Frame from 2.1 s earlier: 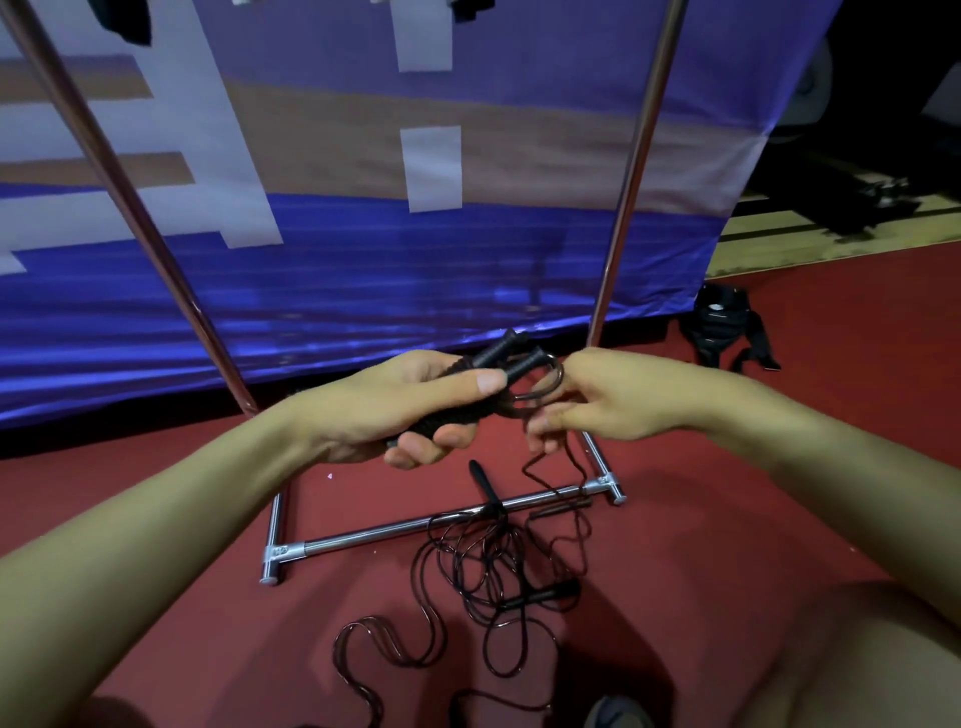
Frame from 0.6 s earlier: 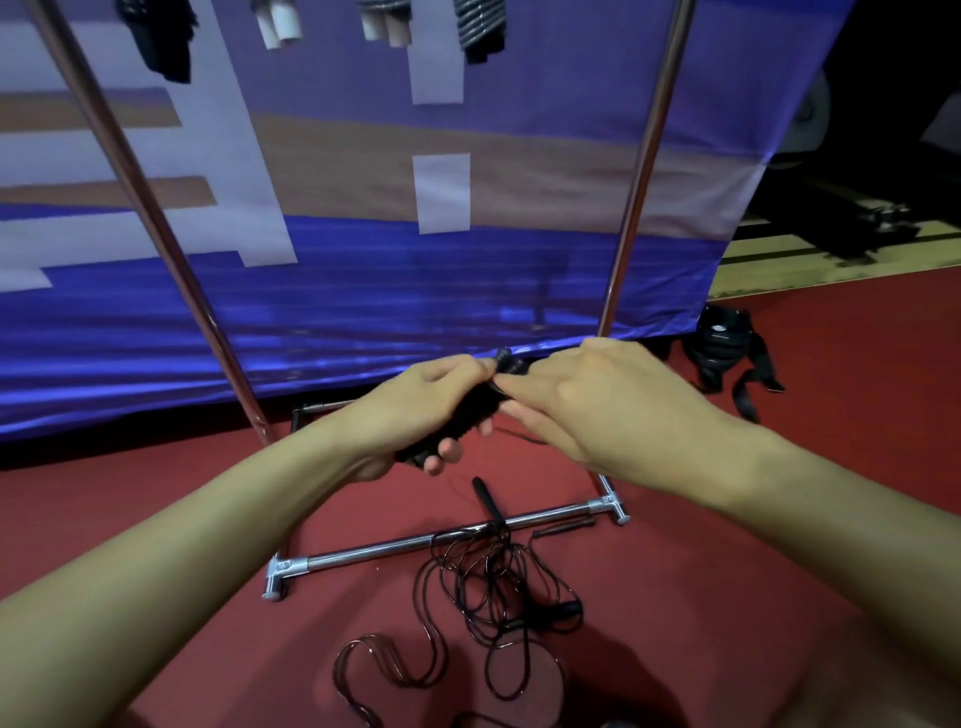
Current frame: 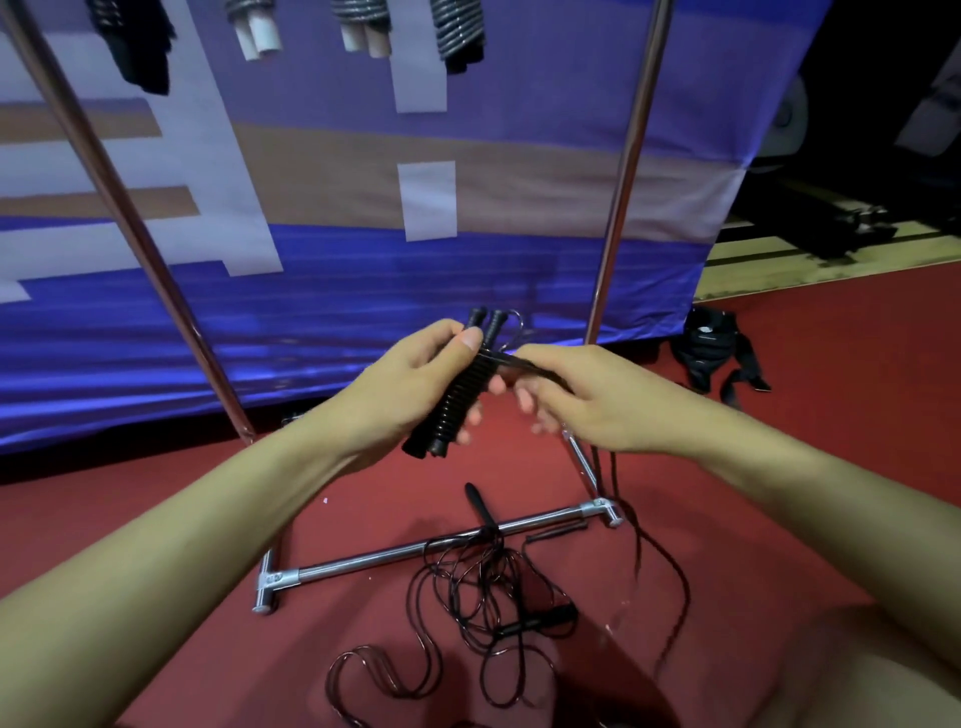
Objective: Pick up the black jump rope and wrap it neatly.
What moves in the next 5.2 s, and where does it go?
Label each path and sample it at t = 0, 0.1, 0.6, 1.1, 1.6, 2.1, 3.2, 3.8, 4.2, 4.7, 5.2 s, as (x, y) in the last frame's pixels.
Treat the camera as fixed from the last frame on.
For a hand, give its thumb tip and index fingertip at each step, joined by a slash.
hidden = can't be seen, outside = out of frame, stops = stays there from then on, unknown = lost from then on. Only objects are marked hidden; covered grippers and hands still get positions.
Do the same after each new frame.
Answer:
black jump rope with ribbed handles: (456, 390) (441, 384) (432, 384) (462, 467) (462, 433) (438, 404) (471, 475) (449, 456) (442, 417) (443, 420) (449, 444)
left hand: (480, 333)/(483, 362) (463, 330)/(469, 352) (477, 340)/(472, 357) (512, 482)/(497, 515) (521, 442)/(515, 440) (481, 316)/(509, 375) (516, 509)/(513, 500) (516, 432)/(525, 442) (490, 337)/(503, 388) (500, 349)/(500, 386) (527, 415)/(500, 457)
right hand: (522, 385)/(497, 391) (513, 372)/(497, 397) (502, 384)/(493, 429) (514, 399)/(501, 400) (496, 392)/(489, 385) (509, 354)/(491, 334) (513, 448)/(512, 452) (510, 410)/(477, 395) (524, 366)/(536, 367) (539, 397)/(510, 399) (517, 413)/(514, 416)

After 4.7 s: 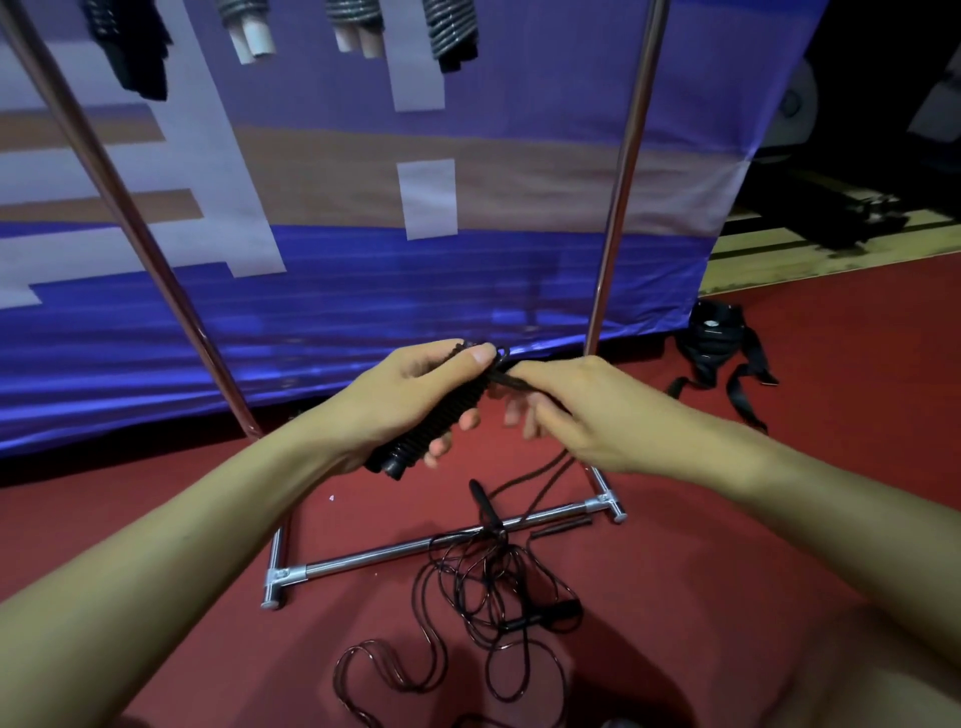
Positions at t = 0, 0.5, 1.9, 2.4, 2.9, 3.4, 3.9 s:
black jump rope with ribbed handles: (440, 417) (446, 442) (459, 375) (459, 392) (460, 432) (454, 403) (450, 417)
left hand: (495, 346)/(496, 384) (522, 413)/(495, 454) (474, 372)/(441, 359) (474, 385)/(454, 367) (497, 420)/(477, 413) (509, 399)/(478, 441) (487, 353)/(477, 377)
right hand: (536, 394)/(507, 396) (514, 410)/(512, 413) (512, 346)/(506, 380) (509, 364)/(499, 403) (479, 386)/(473, 379) (492, 371)/(461, 354) (500, 389)/(477, 389)

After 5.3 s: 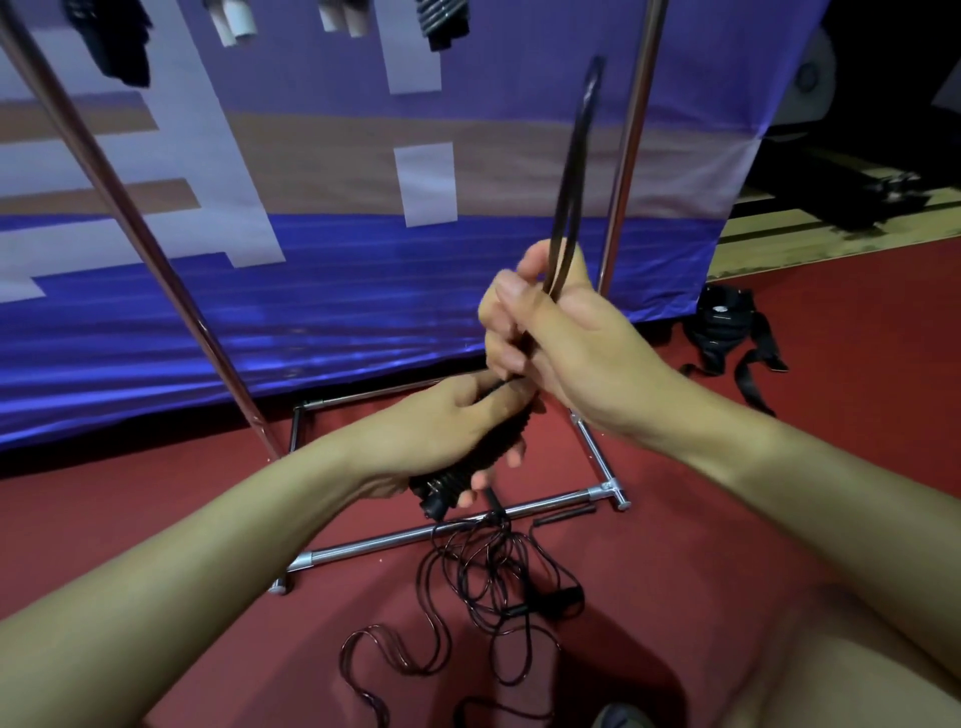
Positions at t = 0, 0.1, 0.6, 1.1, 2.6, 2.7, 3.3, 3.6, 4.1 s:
black jump rope with ribbed handles: (478, 453) (478, 455) (463, 424) (433, 409) (422, 443) (423, 443) (425, 449) (418, 452) (416, 460)
left hand: (537, 380)/(533, 412) (530, 380)/(536, 415) (508, 327)/(535, 368) (469, 328)/(462, 364) (481, 384)/(492, 405) (480, 380)/(491, 400) (484, 389)/(497, 412) (476, 383)/(507, 408) (473, 403)/(489, 430)
right hand: (491, 284)/(515, 289) (500, 305)/(529, 280) (537, 262)/(508, 279) (582, 282)/(578, 276) (488, 411)/(495, 373) (488, 404)/(495, 372) (488, 419)/(498, 383) (483, 416)/(496, 387) (485, 428)/(494, 398)

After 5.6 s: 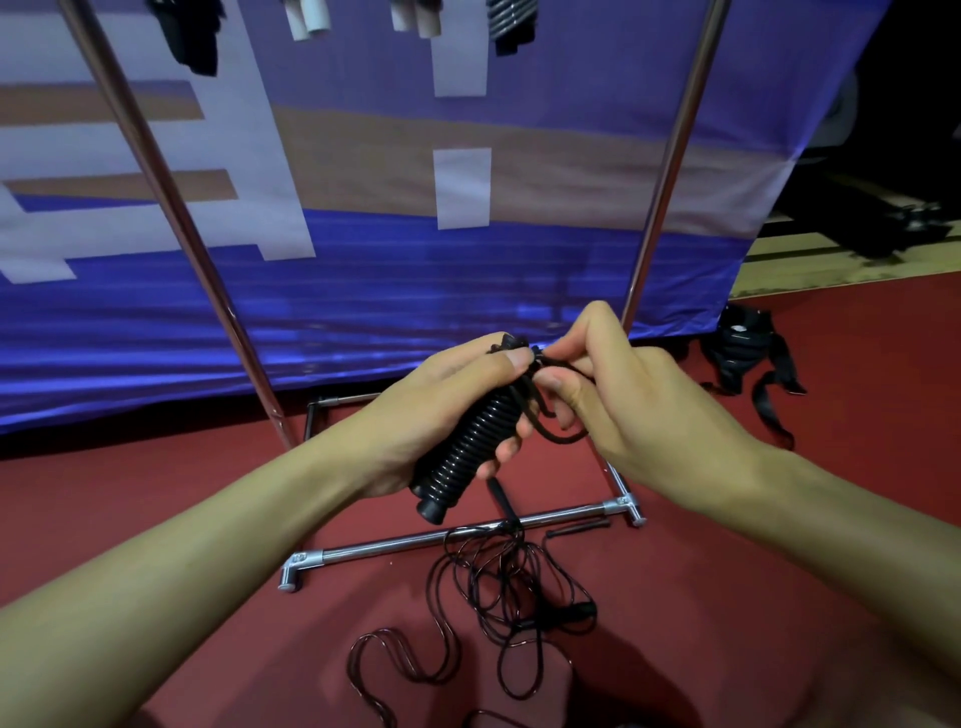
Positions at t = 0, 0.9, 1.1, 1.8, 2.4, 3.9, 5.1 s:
black jump rope with ribbed handles: (473, 435) (463, 440) (466, 446) (469, 451) (485, 455) (455, 176) outside
left hand: (532, 353)/(539, 386) (540, 370)/(545, 390) (545, 376)/(556, 404) (544, 426)/(520, 421) (552, 447)/(527, 432) (517, 187)/(497, 203) outside
right hand: (543, 376)/(562, 365) (543, 387)/(536, 340) (551, 385)/(543, 358) (533, 402)/(545, 402) (537, 419)/(530, 396) (562, 25)/(582, 50) outside

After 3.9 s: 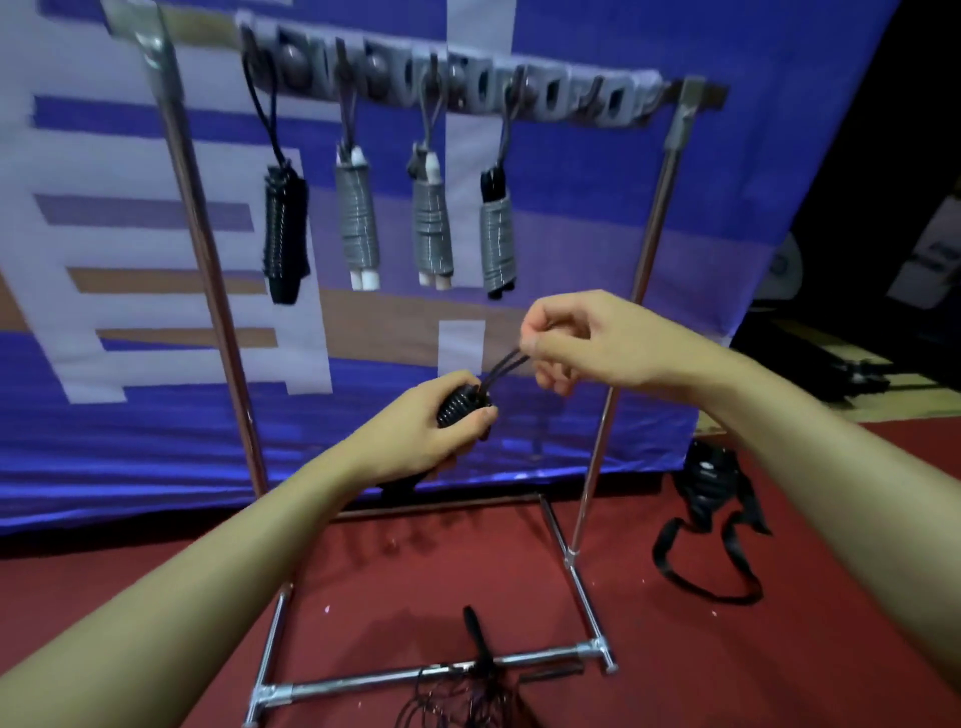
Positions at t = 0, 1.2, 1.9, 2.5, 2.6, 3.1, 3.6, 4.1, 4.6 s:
black jump rope with ribbed handles: (451, 417) (514, 283) (550, 294) stops
black jump rope with smooth handles: (480, 691) (480, 691) (480, 691) (480, 691) (480, 691) (479, 668) (459, 674) (466, 558) (451, 555)
left hand: (492, 412)/(479, 418) (571, 224)/(549, 233) (519, 366)/(502, 351) (389, 727)/outside outside outside (470, 645)/(460, 629) (472, 473)/(467, 485) (356, 471)/(389, 439)
right hand: (518, 345)/(529, 360) (597, 57)/(598, 71) (574, 304)/(555, 303) (526, 697)/(516, 701) (531, 711)/(521, 711) outside (458, 699)/(478, 720) (452, 509)/(440, 500) (474, 539)/(487, 558)

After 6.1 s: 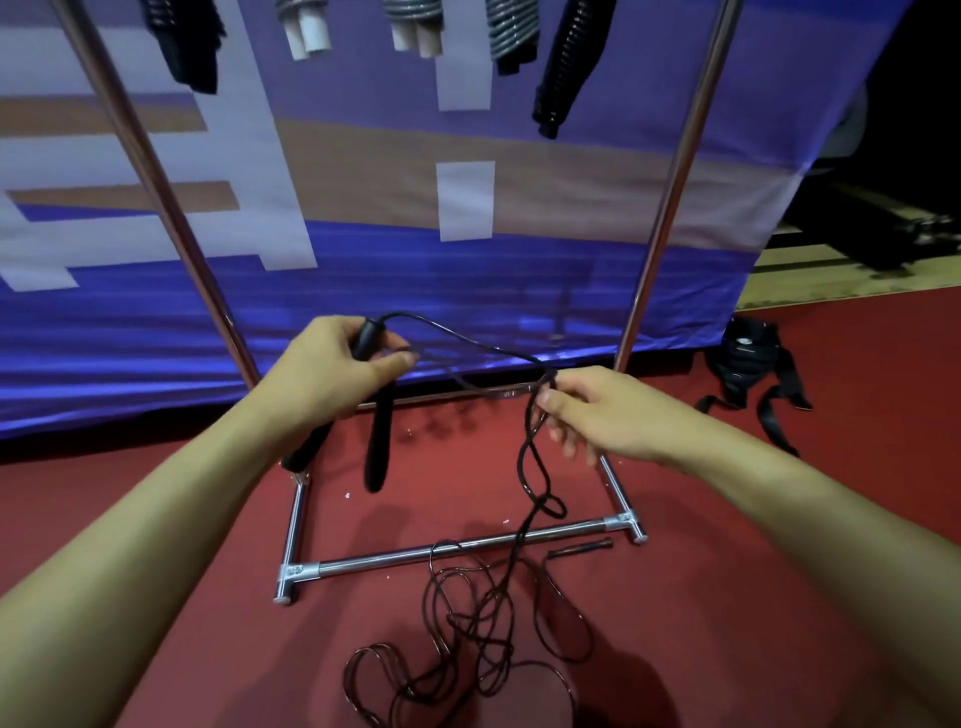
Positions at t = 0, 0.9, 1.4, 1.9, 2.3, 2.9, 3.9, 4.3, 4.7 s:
black jump rope with smooth handles: (488, 375) (490, 392) (507, 427) (537, 440) (499, 430) (516, 448) (507, 454) (521, 410) (518, 451)
left hand: (409, 353)/(403, 357) (412, 314)/(400, 347) (514, 417)/(518, 418) (449, 450)/(439, 413) (479, 402)/(480, 384) (483, 474)/(493, 404) (478, 418)/(456, 444) (420, 436)/(431, 399) (444, 400)/(424, 419)
right hand: (540, 392)/(539, 421) (534, 418)/(561, 459) (510, 405)/(530, 442) (553, 440)/(583, 469) (526, 423)/(552, 450) (527, 441)/(560, 473) (525, 426)/(566, 458) (560, 410)/(591, 444) (554, 436)/(608, 459)

